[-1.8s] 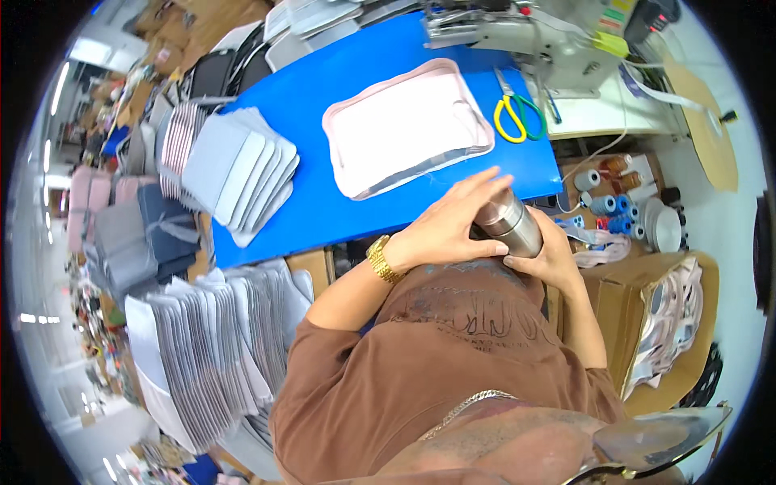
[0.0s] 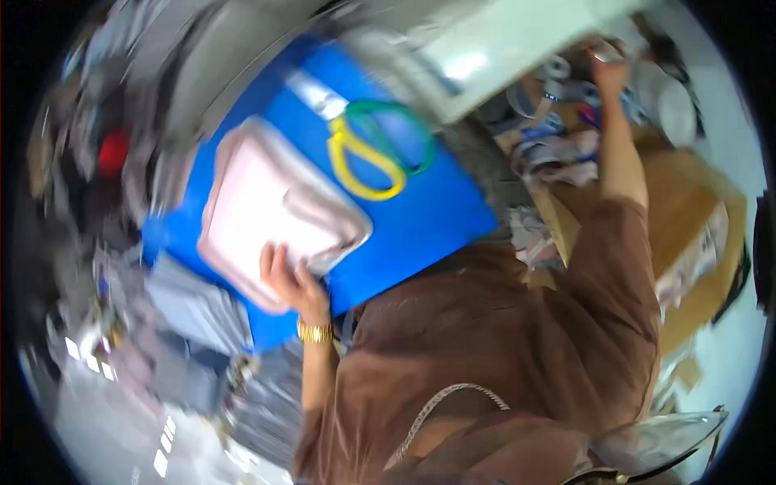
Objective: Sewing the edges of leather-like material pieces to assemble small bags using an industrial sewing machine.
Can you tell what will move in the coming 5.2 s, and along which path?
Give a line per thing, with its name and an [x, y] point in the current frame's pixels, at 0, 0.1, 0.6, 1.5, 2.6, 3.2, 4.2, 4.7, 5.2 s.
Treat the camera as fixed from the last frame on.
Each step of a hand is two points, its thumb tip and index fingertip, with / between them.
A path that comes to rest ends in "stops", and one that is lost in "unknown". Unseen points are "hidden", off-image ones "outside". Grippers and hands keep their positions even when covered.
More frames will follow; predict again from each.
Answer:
stainless steel flask: [606, 52] [612, 53] hidden hidden hidden hidden [586, 71] stops
pink zippered bag shell: [276, 216] [276, 216] [267, 241] [268, 198] [272, 384] [257, 354] [234, 231] [223, 188] [249, 179]
gray fabric lining panel: [272, 458] [272, 458] [272, 458] [271, 452] [306, 415] [293, 397] [246, 303] [230, 268] [230, 248]
left hand: [298, 261]/[282, 245] [305, 259]/[285, 245] [314, 263]/[295, 259] [290, 454]/[281, 461] [263, 406]/[253, 398] [251, 385]/[242, 376] [178, 246]/[169, 235] [154, 197]/[148, 175] [139, 163]/[131, 134]
right hand: [584, 47]/[611, 49] [593, 45]/[613, 44] [424, 168]/[404, 135] [326, 212]/[315, 201] [294, 415]/[291, 425] [269, 376]/[266, 380] [209, 245]/[207, 225] [192, 209]/[192, 190] [176, 201]/[177, 177]

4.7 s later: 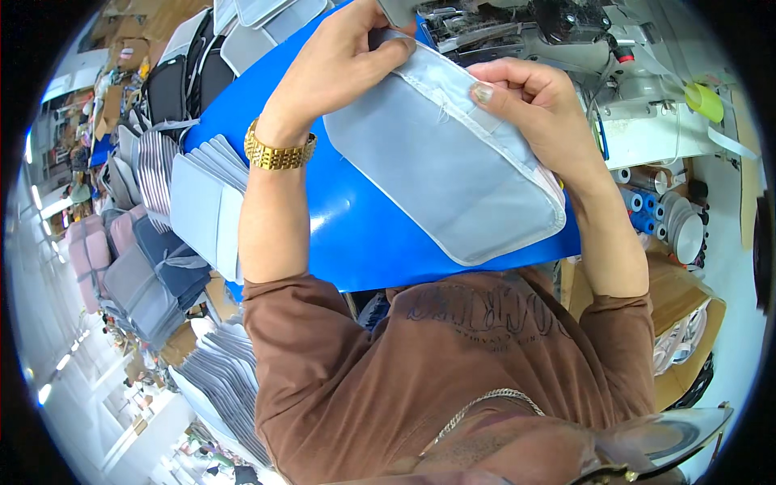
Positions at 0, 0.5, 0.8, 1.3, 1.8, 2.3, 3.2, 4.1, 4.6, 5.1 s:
pink zippered bag shell: [467, 103] [474, 116] [461, 106] [444, 80] [445, 82] [449, 79] [436, 61] [424, 53] [467, 154] [462, 135]
gray fabric lining panel: [436, 164] [424, 150] [397, 118] [377, 68] [375, 61] [373, 57] [346, 59] [345, 57] [435, 188] [402, 129]
left hand: [404, 51]/[411, 32] [392, 17]/outside outside [429, 107]/[402, 82] [446, 135]/[444, 92] [415, 110]/[447, 73] [438, 68]/[452, 47] [436, 80]/[446, 61] [452, 72]/[439, 48] [495, 225]/[478, 182]
right hand: [475, 91]/[460, 81] [462, 73]/[449, 60] [455, 72]/[445, 63] [457, 66]/[446, 60] [444, 110]/[470, 116] [434, 102]/[445, 124] [404, 91]/[393, 115] [406, 77]/[395, 114] [434, 84]/[452, 109] [467, 203]/[464, 207]

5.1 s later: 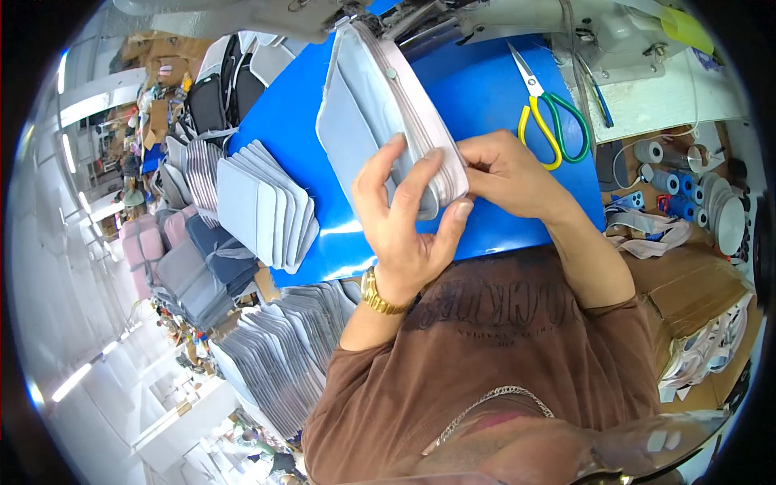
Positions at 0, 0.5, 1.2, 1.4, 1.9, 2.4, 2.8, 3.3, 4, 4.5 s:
pink zippered bag shell: [423, 115] [414, 84] [386, 63] [384, 56] [391, 54] [394, 57] [399, 55] [398, 57] [394, 51] [475, 165]
gray fabric lining panel: [366, 119] [347, 84] [322, 81] [318, 87] [327, 56] [304, 96] [329, 56] [330, 51] [316, 107] [431, 189]
left hand: [465, 196]/[435, 154] [432, 122]/[413, 104] [385, 89]/[362, 48] [371, 103]/[367, 59] [366, 74]/[371, 41] [377, 72]/[376, 33] [379, 87]/[385, 64] [375, 92]/[386, 62] [396, 54]/[391, 42] [392, 61]/[386, 48]
right hand: [439, 177]/[445, 183] [422, 125]/[431, 145] [392, 68]/[423, 92] [383, 72]/[409, 92] [386, 74]/[395, 90] [387, 69]/[394, 85] [394, 77]/[402, 98] [384, 93]/[396, 109] [390, 76]/[395, 98] [417, 77]/[424, 75]

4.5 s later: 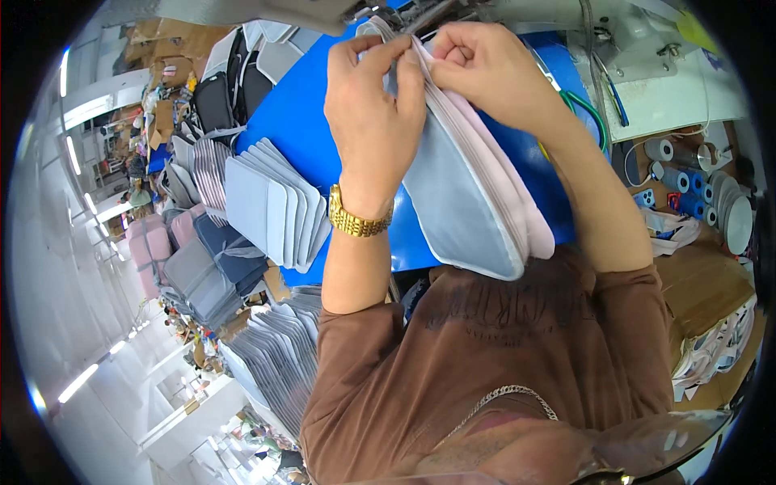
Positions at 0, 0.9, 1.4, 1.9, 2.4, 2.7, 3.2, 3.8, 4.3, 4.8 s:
pink zippered bag shell: [495, 164] [469, 148] [454, 115] [427, 92] [406, 72] [408, 56] [417, 54] [460, 151] [449, 108] [433, 92]
gray fabric lining panel: [451, 188] [398, 119] [372, 73] [362, 35] [353, 56] [342, 52] [355, 46] [425, 183] [380, 96] [356, 53]
left hand: [411, 56]/[404, 42] [459, 224]/[468, 202] [432, 135]/[438, 114] [409, 67]/[417, 48] [377, 88]/[367, 86] [394, 90]/[400, 48] [399, 92]/[409, 64] [414, 51]/[404, 41] [465, 159]/[451, 117] [412, 76]/[408, 62]
right hand: [435, 73]/[442, 71] [453, 119]/[443, 96] [420, 74]/[407, 59] [424, 70]/[416, 58] [414, 99]/[397, 83] [414, 96]/[394, 89] [395, 89]/[395, 110] [413, 69]/[443, 88] [467, 143]/[484, 144] [435, 86]/[462, 92]

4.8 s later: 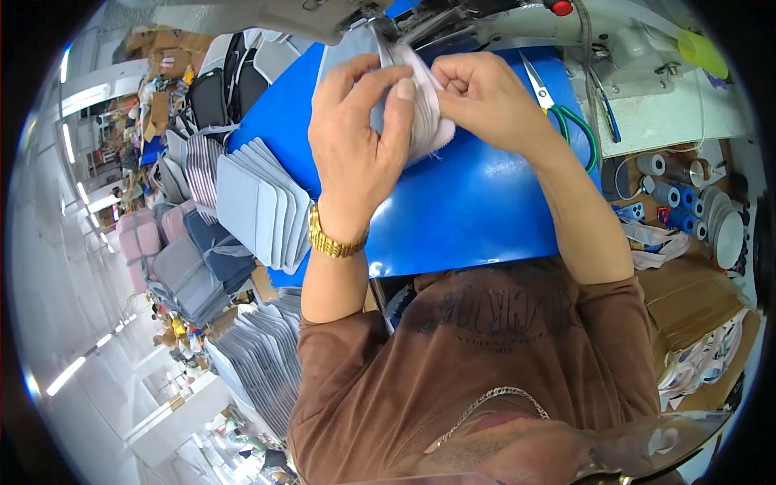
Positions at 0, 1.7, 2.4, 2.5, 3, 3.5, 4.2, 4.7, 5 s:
pink zippered bag shell: [426, 103] [425, 88] [420, 78] [422, 77] [408, 59] [448, 170] [454, 166] [458, 141] [455, 138]
gray fabric lining panel: [352, 61] [353, 75] [355, 65] [356, 61] [323, 105] [413, 188] [412, 178] [410, 156] [410, 153]
left hand: [405, 87]/[403, 72] [357, 110]/[355, 85] [397, 126]/[406, 92] [404, 121]/[410, 89] [400, 64]/[403, 46] [397, 60]/[378, 45] [371, 38]/[376, 28] [337, 19]/[341, 8] [345, 62]/[340, 51]
right hand: [428, 97]/[455, 104] [418, 98]/[450, 114] [392, 118]/[403, 134] [394, 120]/[399, 140] [392, 83]/[391, 114] [423, 80]/[443, 104] [421, 101]/[452, 118] [445, 76]/[463, 93] [576, 5]/[564, 17]

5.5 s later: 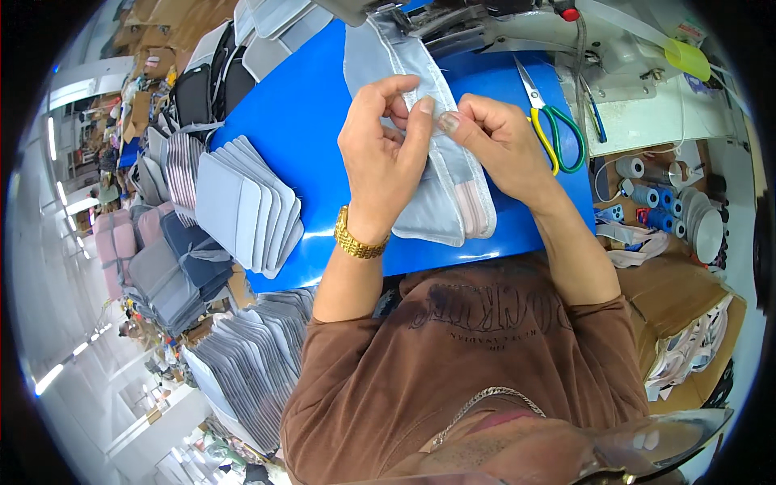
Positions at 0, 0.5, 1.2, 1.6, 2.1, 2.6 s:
pink zippered bag shell: [453, 152] [450, 113] [451, 72] [445, 67] [397, 75] [426, 80]
gray fabric lining panel: [406, 152] [405, 128] [358, 62] [354, 67] [342, 78] [366, 77]
left hand: [429, 102]/[413, 81] [400, 48]/[383, 41] [430, 48]/[413, 73] [419, 55]/[406, 77] [387, 92]/[375, 109] [418, 118]/[411, 120]
right hand: [441, 118]/[467, 140] [428, 70]/[450, 93] unknown

